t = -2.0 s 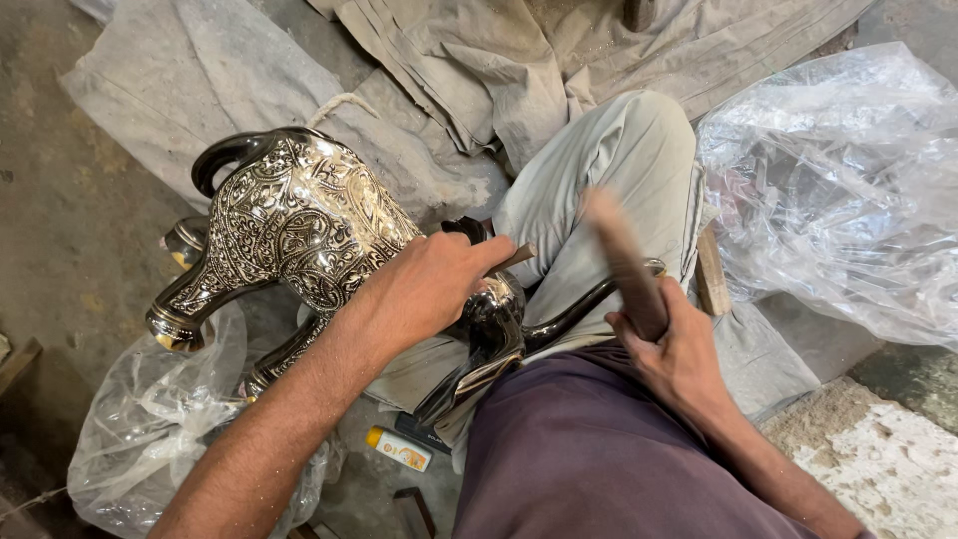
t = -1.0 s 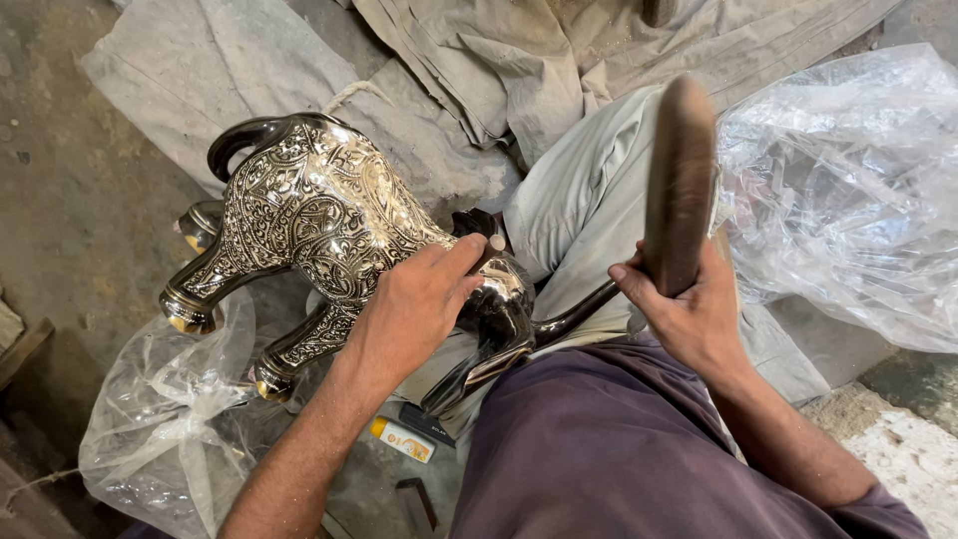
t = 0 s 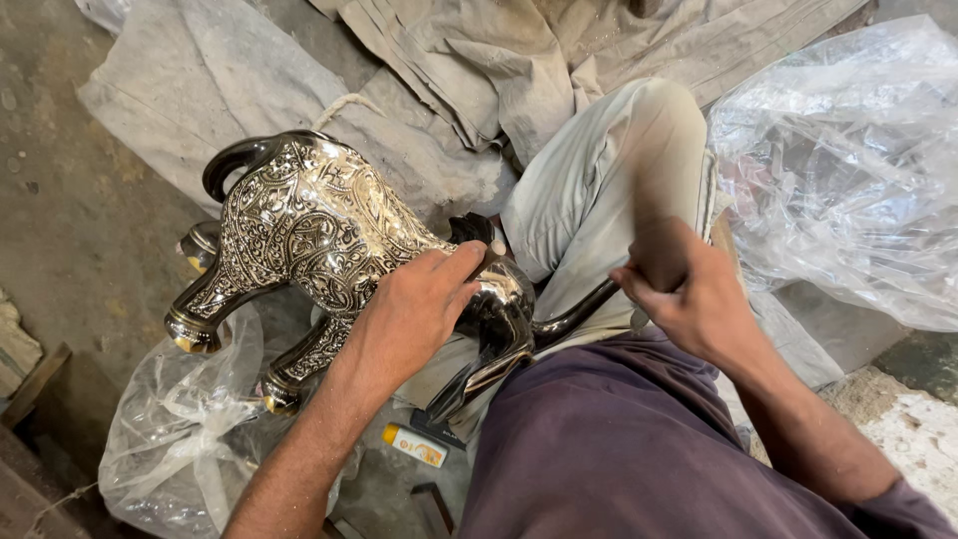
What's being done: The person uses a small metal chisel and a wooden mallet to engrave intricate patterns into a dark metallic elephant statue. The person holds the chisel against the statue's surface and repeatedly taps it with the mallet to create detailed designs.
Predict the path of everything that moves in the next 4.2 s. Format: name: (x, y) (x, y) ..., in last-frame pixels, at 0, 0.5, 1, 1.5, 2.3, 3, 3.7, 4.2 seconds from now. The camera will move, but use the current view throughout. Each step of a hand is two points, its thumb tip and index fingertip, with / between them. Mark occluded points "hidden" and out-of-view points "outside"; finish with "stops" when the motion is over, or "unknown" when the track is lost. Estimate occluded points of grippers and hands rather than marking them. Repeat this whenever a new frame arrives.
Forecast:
small metal chisel: (488, 256) (489, 258) (487, 260) (491, 258) (448, 276) (446, 288) (454, 283) (452, 290)
wooden mallet stick: (662, 217) (642, 237) (604, 256) (607, 250) (602, 239) (593, 252) (622, 212) (605, 264)
left hand: (476, 291)/(477, 253) (477, 293)/(478, 252) (477, 291)/(481, 246) (479, 288)/(482, 248) (456, 295)/(442, 257) (454, 302)/(442, 272) (457, 303)/(448, 267) (457, 303)/(451, 264)
right hand: (618, 276)/(647, 245) (621, 281)/(642, 259) (629, 288)/(636, 237) (626, 294)/(636, 246) (625, 298)/(628, 230) (621, 266)/(596, 205) (623, 276)/(608, 214) (627, 280)/(615, 217)

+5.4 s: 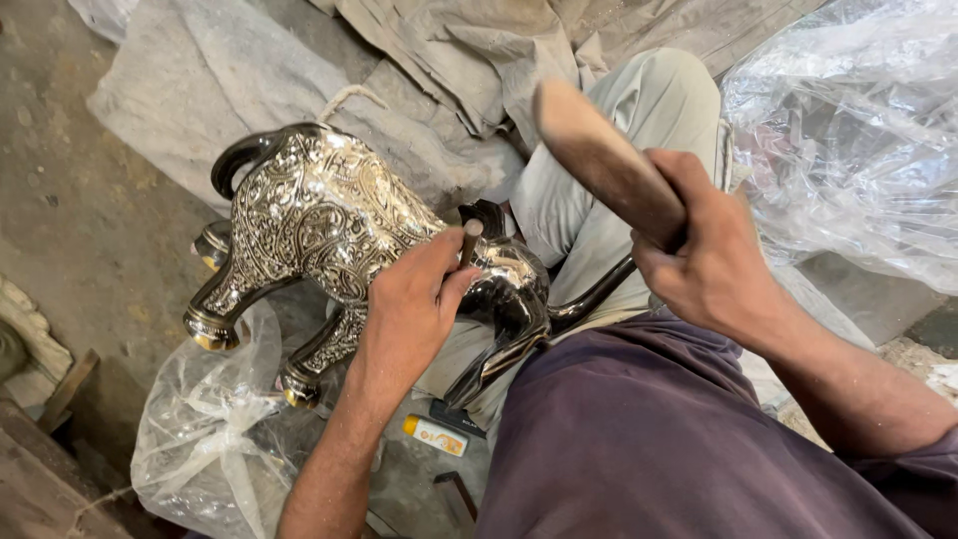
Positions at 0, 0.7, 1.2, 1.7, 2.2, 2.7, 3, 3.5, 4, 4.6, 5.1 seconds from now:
small metal chisel: (469, 246) (474, 267) (477, 261) (478, 262) (480, 262) (482, 269) (480, 261) (476, 278) (485, 279) (490, 276) (481, 283)
wooden mallet stick: (621, 175) (611, 217) (608, 224) (656, 186) (642, 200) (640, 239) (637, 222) (700, 175) (626, 231) (635, 229) (639, 246)
left hand: (478, 269)/(460, 229) (480, 290)/(469, 254) (482, 289)/(470, 246) (483, 289)/(473, 248) (483, 291)/(473, 253) (485, 291)/(478, 246) (484, 284)/(478, 241) (476, 299)/(470, 267) (477, 299)/(476, 266) (482, 304)/(484, 264) (475, 299)/(486, 261)
right hand: (649, 238)/(622, 169) (653, 256)/(634, 188) (656, 261)/(642, 189) (658, 257)/(642, 194) (661, 253)/(663, 189) (671, 258)/(642, 203) (665, 241)/(636, 191) (654, 256)/(646, 202) (652, 250)/(640, 203) (657, 255)/(649, 213) (662, 253)/(656, 209)

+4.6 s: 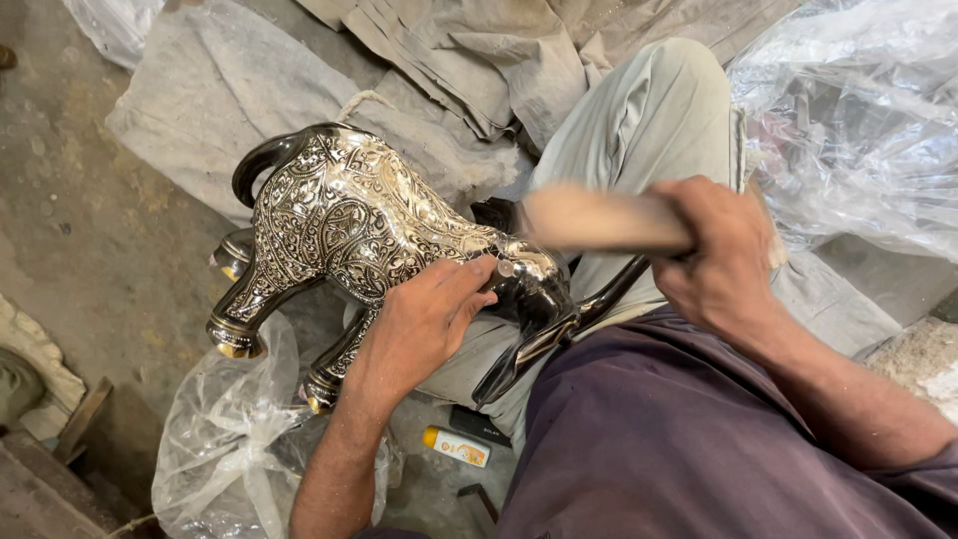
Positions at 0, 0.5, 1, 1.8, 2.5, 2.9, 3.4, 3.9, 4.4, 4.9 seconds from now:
engraved metal elephant statue: (361, 226) (361, 226) (361, 226) (361, 226) (361, 226) (383, 261) (375, 250) (396, 238) (403, 247) (405, 255)
small metal chisel: (497, 274) (488, 282) (480, 285) (492, 290) (291, 393) (332, 316) (344, 320) (362, 314) (365, 327) (350, 363)
wooden mallet stick: (636, 223) (641, 240) (646, 205) (646, 227) (702, 285) (676, 251) (724, 116) (686, 175) (667, 166) (710, 135)
left hand: (490, 302)/(491, 263) (483, 298)/(492, 260) (482, 306)/(476, 266) (480, 312)/(485, 275) (327, 371)/(284, 374) (337, 331)/(330, 336) (361, 325)/(364, 326) (372, 320)/(378, 322) (377, 329)/(382, 326) (371, 338)/(352, 341)
right hand: (659, 248)/(649, 206) (663, 245)/(655, 202) (690, 228)/(678, 182) (656, 258)/(635, 220) (678, 331)/(690, 297) (671, 279)/(637, 253) (692, 168)/(675, 150) (656, 213)/(663, 183) (646, 214)/(664, 186) (687, 194)/(711, 146)

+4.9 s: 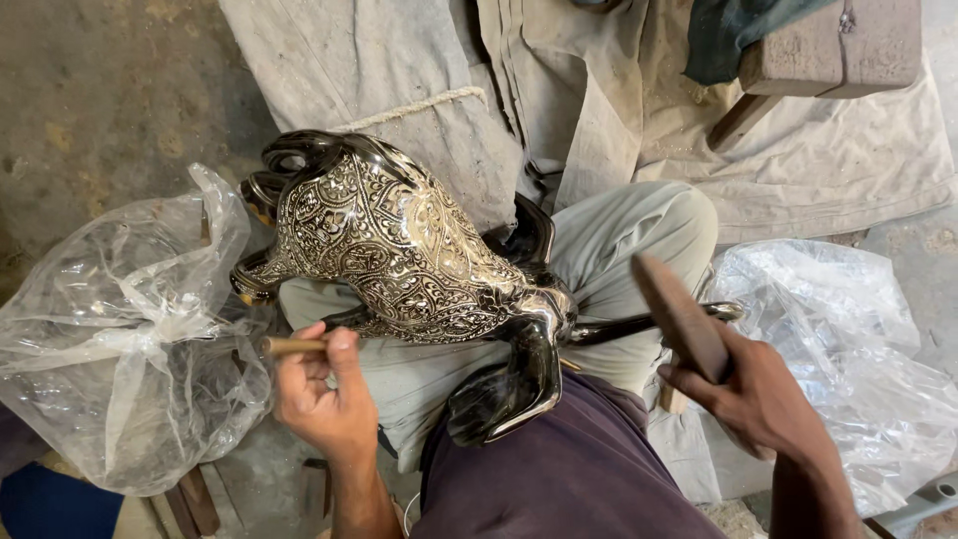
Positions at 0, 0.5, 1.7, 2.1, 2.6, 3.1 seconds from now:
small metal chisel: (307, 346) (369, 346) (436, 285) (440, 308) (452, 309) (454, 312)
wooden mallet stick: (692, 337) (738, 304) (515, 223) (518, 245) (666, 265) (652, 279)
left hand: (343, 332)/(321, 325) (405, 335)/(376, 324) (467, 282)/(442, 275) (467, 285)/(443, 271) (475, 289)/(452, 284) (476, 293)/(458, 290)
right hand: (657, 370)/(683, 340) (696, 341)/(743, 297) (588, 212)/(524, 156) (601, 237)/(534, 185) (602, 269)/(546, 208) (595, 272)/(529, 204)

